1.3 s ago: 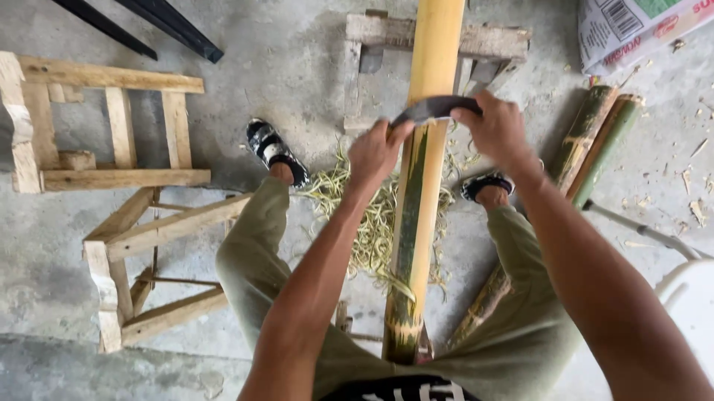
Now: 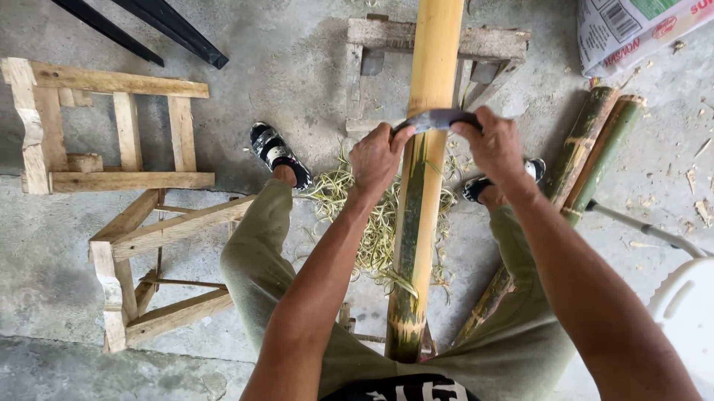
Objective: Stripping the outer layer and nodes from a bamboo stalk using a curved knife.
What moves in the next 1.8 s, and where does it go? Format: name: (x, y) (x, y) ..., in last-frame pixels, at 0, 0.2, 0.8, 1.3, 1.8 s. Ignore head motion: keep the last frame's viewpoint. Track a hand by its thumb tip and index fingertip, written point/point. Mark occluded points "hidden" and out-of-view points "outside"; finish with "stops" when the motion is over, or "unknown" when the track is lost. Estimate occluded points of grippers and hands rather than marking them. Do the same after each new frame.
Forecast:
curved dark metal knife: (437, 117) (431, 173) (434, 159) (408, 293) (450, 111)
left hand: (410, 131)/(393, 146) (404, 174)/(386, 184) (411, 167)/(389, 175) (387, 296)/(367, 298) (428, 118)/(403, 127)
right hand: (458, 123)/(469, 128) (455, 176)/(463, 183) (451, 168)/(468, 177) (426, 311)/(434, 314) (456, 124)/(477, 123)

